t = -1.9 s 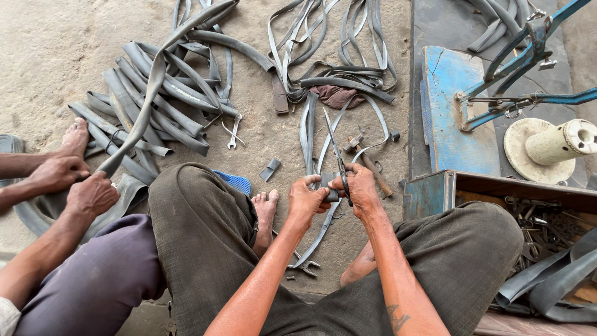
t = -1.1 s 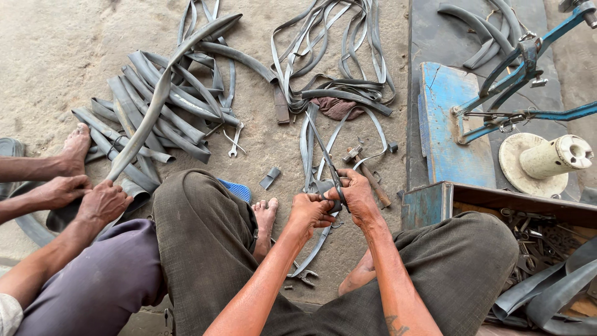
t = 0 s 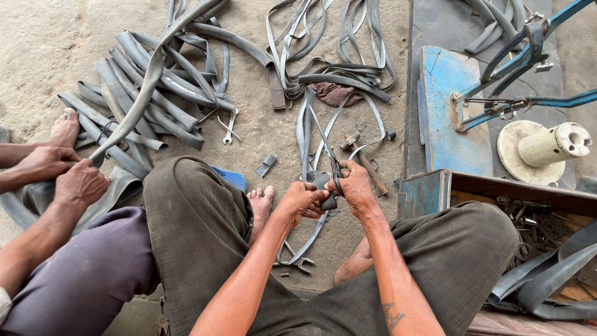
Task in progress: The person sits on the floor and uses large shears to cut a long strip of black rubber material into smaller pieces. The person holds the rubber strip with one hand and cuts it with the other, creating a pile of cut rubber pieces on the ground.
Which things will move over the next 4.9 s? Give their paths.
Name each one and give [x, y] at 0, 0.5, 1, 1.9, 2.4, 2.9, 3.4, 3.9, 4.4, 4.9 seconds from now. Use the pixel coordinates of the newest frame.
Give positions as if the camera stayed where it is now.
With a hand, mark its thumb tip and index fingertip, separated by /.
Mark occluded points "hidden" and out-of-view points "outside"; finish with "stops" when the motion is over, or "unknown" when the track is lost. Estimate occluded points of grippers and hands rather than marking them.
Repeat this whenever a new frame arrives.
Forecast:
large black-handled shears: [332, 159] [340, 148] [334, 149] [328, 151] [338, 148] [353, 131] [353, 155] [344, 143] stops
wide black rubber strip: [323, 187] [324, 174] [324, 182] [321, 183] [318, 170] [330, 153] [332, 66] [336, 78] [337, 83] [335, 86]
left hand: [328, 193]/[325, 195] [331, 183]/[329, 168] [317, 172]/[322, 176] [325, 191]/[326, 194] [321, 175]/[319, 160] [332, 170]/[322, 143] [331, 89]/[319, 50] [336, 97]/[325, 61] [335, 100]/[325, 69] [334, 103]/[325, 71]
right hand: [330, 184]/[335, 163] [331, 175]/[340, 153] [329, 180]/[336, 151] [325, 183]/[335, 161] [332, 176]/[340, 156] [340, 163]/[351, 137] [346, 188]/[347, 167] [334, 175]/[343, 155] [336, 180]/[347, 158] [331, 181]/[342, 159]

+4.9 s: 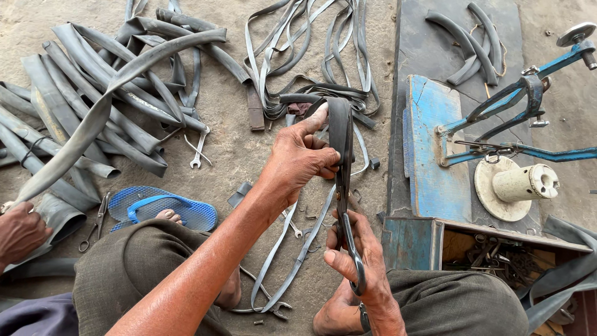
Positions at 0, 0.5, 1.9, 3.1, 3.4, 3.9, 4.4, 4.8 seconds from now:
large black-handled shears: [342, 205] [341, 205] [335, 201] [335, 199] [333, 198] [332, 201] [320, 221] [327, 218]
wide black rubber strip: [339, 131] [336, 132] [332, 136] [338, 134] [337, 135] [332, 136] [304, 113] [311, 120]
left hand: [337, 155]/[325, 109] [336, 156]/[323, 109] [324, 137]/[318, 140] [331, 153]/[327, 151] [334, 151]/[332, 142] [327, 152]/[320, 129] [300, 94]/[280, 50] [309, 105]/[292, 56]
right hand: [329, 254]/[338, 214] [332, 252]/[337, 214] [320, 246]/[333, 217] [316, 238]/[331, 214] [314, 239]/[330, 215] [314, 241]/[329, 214] [323, 275]/[317, 230] [334, 267]/[321, 229]

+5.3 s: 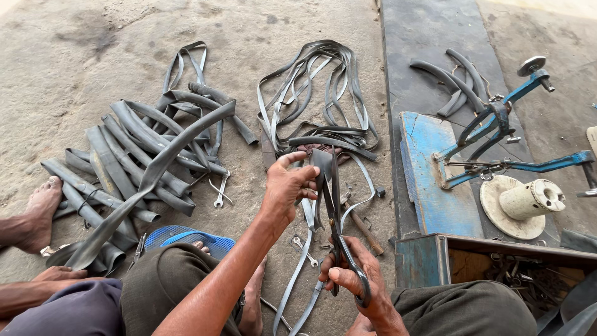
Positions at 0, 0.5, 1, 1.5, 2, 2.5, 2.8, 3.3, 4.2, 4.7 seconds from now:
wide black rubber strip: [321, 173] [310, 156] [303, 152] [307, 159] [323, 175] [324, 171] [324, 173] [320, 174] [321, 167] [326, 173]
left hand: [317, 167]/[308, 156] [316, 155]/[320, 151] [302, 155]/[303, 135] [308, 169]/[298, 133] [322, 191]/[313, 147] [325, 189]/[317, 145] [326, 190]/[318, 146] [319, 172]/[322, 145] [319, 180]/[314, 140] [324, 188]/[314, 147]
right hand: [337, 267]/[332, 242] [335, 269]/[333, 243] [335, 272]/[332, 241] [328, 273]/[328, 240] [328, 272]/[334, 237] [330, 272]/[336, 238] [329, 272]/[336, 241] [324, 273]/[336, 245] [318, 278]/[332, 242] [322, 273]/[335, 239]

